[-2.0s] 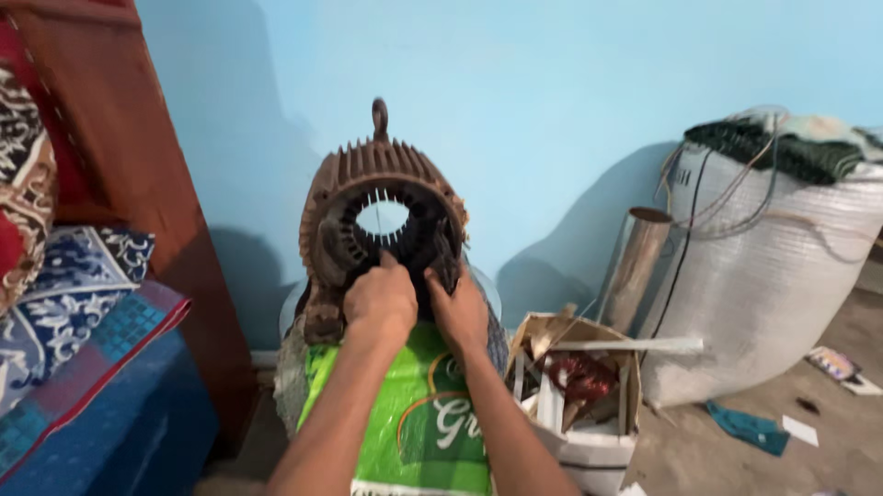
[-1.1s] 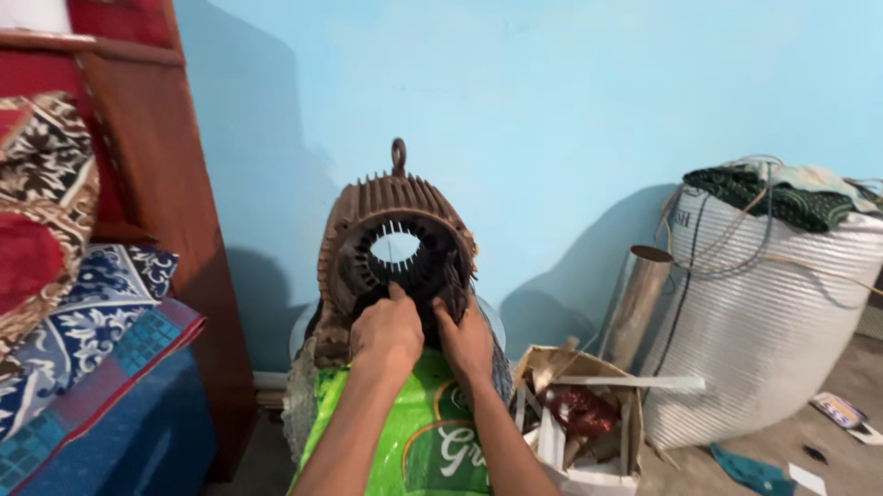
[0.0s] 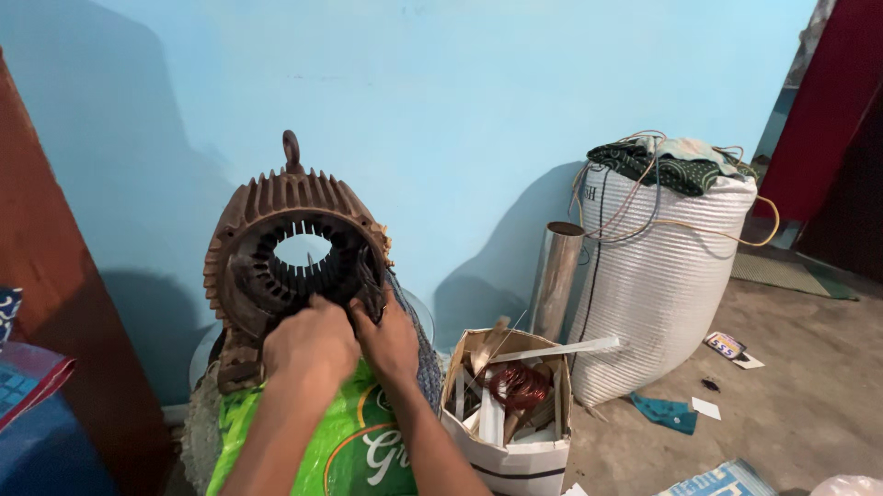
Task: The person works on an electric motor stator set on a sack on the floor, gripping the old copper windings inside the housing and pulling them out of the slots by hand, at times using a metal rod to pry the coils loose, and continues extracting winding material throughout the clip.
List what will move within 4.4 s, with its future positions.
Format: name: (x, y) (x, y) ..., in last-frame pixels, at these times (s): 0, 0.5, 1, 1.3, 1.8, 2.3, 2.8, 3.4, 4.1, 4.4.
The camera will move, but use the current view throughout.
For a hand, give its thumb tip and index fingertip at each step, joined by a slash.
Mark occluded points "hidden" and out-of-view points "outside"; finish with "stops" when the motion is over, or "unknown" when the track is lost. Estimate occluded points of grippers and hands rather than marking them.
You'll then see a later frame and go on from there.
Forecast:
thin flat metal blade: (312, 282) (318, 302) (308, 277) (306, 278) (302, 272) (300, 274) (311, 297) (303, 285) (320, 269) (321, 268)
left hand: (334, 338)/(306, 300) (335, 350)/(309, 303) (327, 343)/(304, 295) (321, 337)/(300, 290) (317, 337)/(297, 289) (322, 331)/(299, 294) (325, 336)/(307, 302) (310, 343)/(295, 312) (353, 321)/(320, 290) (356, 315)/(318, 280)
right hand: (355, 302)/(374, 283) (352, 300)/(372, 279) (350, 296)/(373, 278) (346, 296)/(366, 279) (343, 296)/(366, 280) (339, 294)/(357, 282) (341, 295)/(362, 277) (348, 297)/(369, 279) stops

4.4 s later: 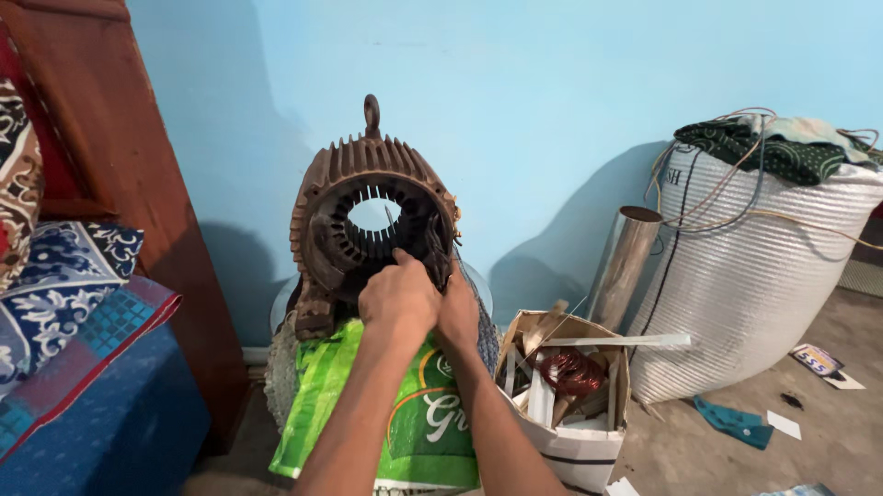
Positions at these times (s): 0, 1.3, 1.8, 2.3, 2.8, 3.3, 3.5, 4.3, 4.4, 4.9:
thin flat metal blade: (393, 237) (427, 319) (409, 302) (371, 288) (368, 283) (372, 294) (368, 240) (375, 256) (375, 241) (369, 239)
left hand: (425, 286)/(390, 248) (315, 387)/(318, 383) (318, 262)/(311, 258) (321, 262)/(316, 274) (321, 260)/(313, 284) (325, 262)/(322, 293) (325, 265)/(305, 257) (328, 265)/(307, 248) stops
right hand: (418, 269)/(439, 247) (436, 378)/(422, 360) (417, 357)/(408, 308) (374, 330)/(378, 293) (376, 328)/(381, 287) (385, 351)/(386, 297) (361, 286)/(362, 275) (376, 291)/(366, 286) (363, 274)/(352, 264) (362, 292)/(384, 245)

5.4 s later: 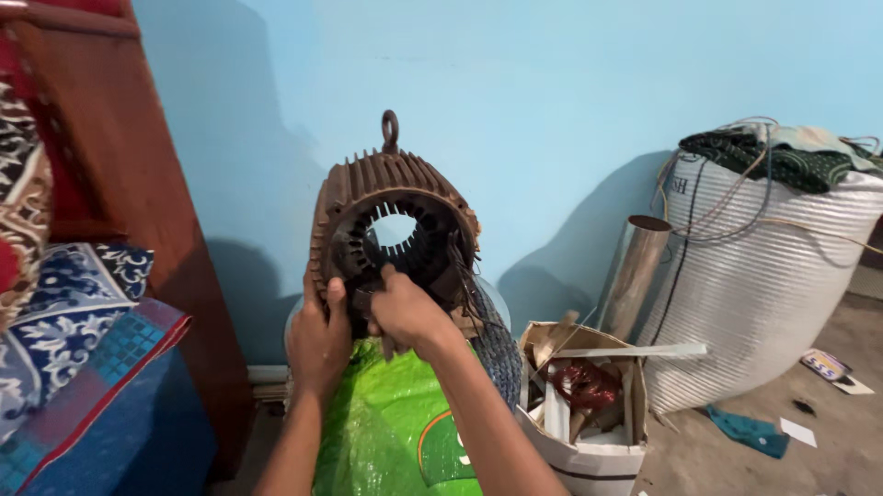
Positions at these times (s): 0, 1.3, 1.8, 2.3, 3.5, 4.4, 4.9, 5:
right hand: (378, 302)/(376, 278) (376, 290)/(376, 265) (376, 293)/(373, 279) (371, 293)/(371, 283) (379, 289)/(379, 270) (370, 296)/(381, 284) (386, 289)/(380, 281) (374, 283)/(370, 278)

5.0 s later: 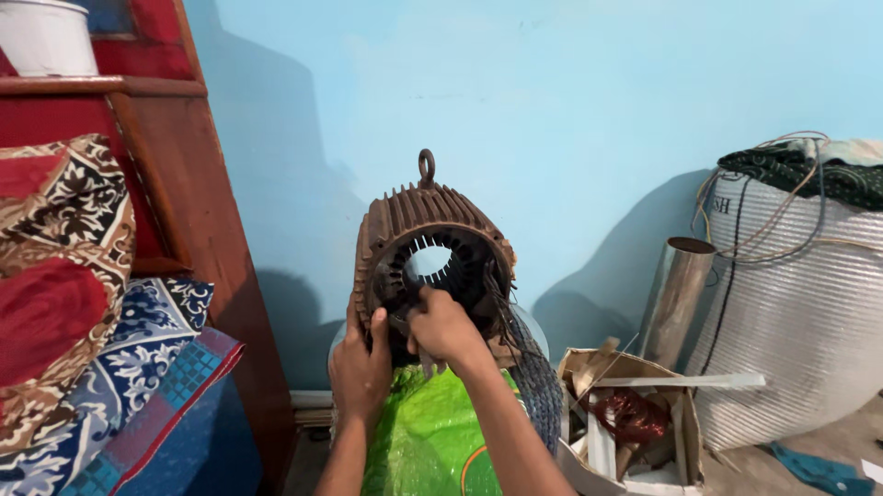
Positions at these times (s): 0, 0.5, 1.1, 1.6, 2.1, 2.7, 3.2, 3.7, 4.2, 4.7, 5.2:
thin flat metal blade: (417, 285) (412, 289) (416, 302) (421, 305) (414, 299) (410, 286) (420, 290) (410, 288) (402, 279) stops
right hand: (414, 311)/(409, 306) (405, 312)/(398, 314) (415, 340)/(421, 321) (426, 330)/(421, 308) (417, 338)/(424, 312) (400, 310)/(399, 297) (428, 319)/(421, 307) (416, 297)/(415, 310) (405, 318)/(408, 337) (396, 306)/(406, 320) (393, 286)/(392, 302)

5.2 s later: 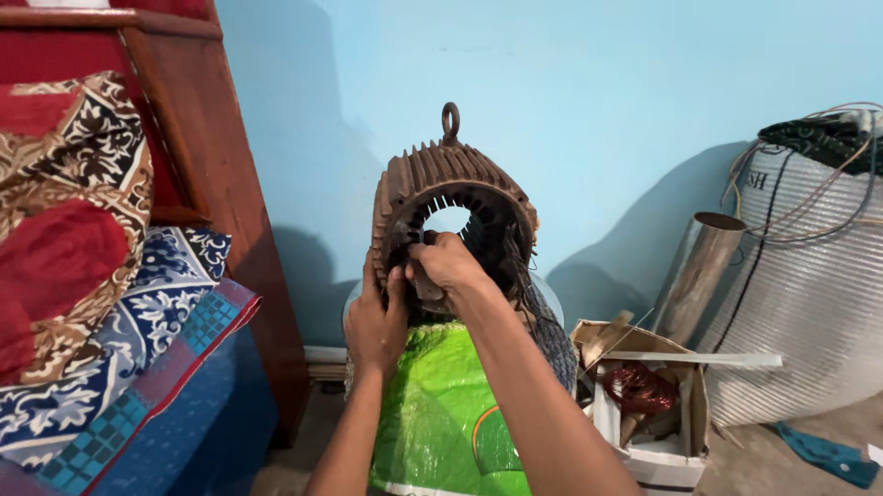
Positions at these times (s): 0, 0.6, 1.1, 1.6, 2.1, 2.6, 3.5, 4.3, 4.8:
thin flat metal blade: (422, 240) (427, 267) (448, 265) (440, 237) (442, 241) (446, 247) (441, 244) (448, 259) (443, 245)
left hand: (398, 269)/(372, 245) (399, 270)/(373, 245) (399, 271)/(375, 250) (399, 270)/(372, 248) (402, 269)/(375, 245) (401, 270)/(373, 246) (398, 273)/(376, 255) (391, 271)/(376, 263) (395, 269)/(377, 264)
right hand: (409, 246)/(407, 261) (429, 280)/(431, 279) (463, 299)/(446, 273) (450, 284)/(449, 284) (453, 285)/(455, 269) (458, 285)/(453, 259) (454, 293)/(455, 283) (463, 324)/(462, 279) (450, 291)/(449, 264)

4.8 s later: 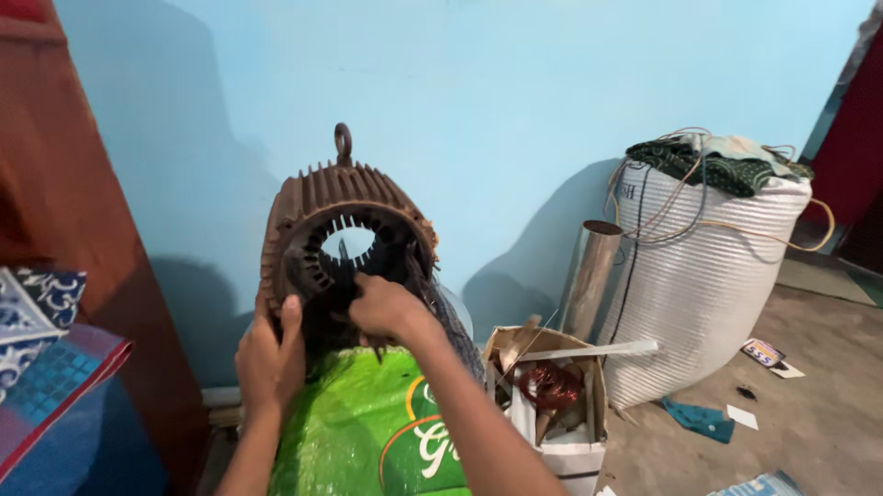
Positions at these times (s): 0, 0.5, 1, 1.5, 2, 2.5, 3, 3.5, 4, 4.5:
thin flat metal blade: (348, 267) (349, 275) (354, 291) (348, 266) (349, 279) (350, 284) (352, 288) (349, 265) (363, 265) (366, 271)
right hand: (357, 314)/(356, 286) (359, 336)/(364, 288) (371, 344)/(362, 321) (365, 335)/(360, 299) (365, 338)/(362, 297) (367, 339)/(358, 306) (366, 318)/(362, 306) (358, 291)/(357, 290) (371, 298)/(371, 285) (383, 307)/(380, 314)

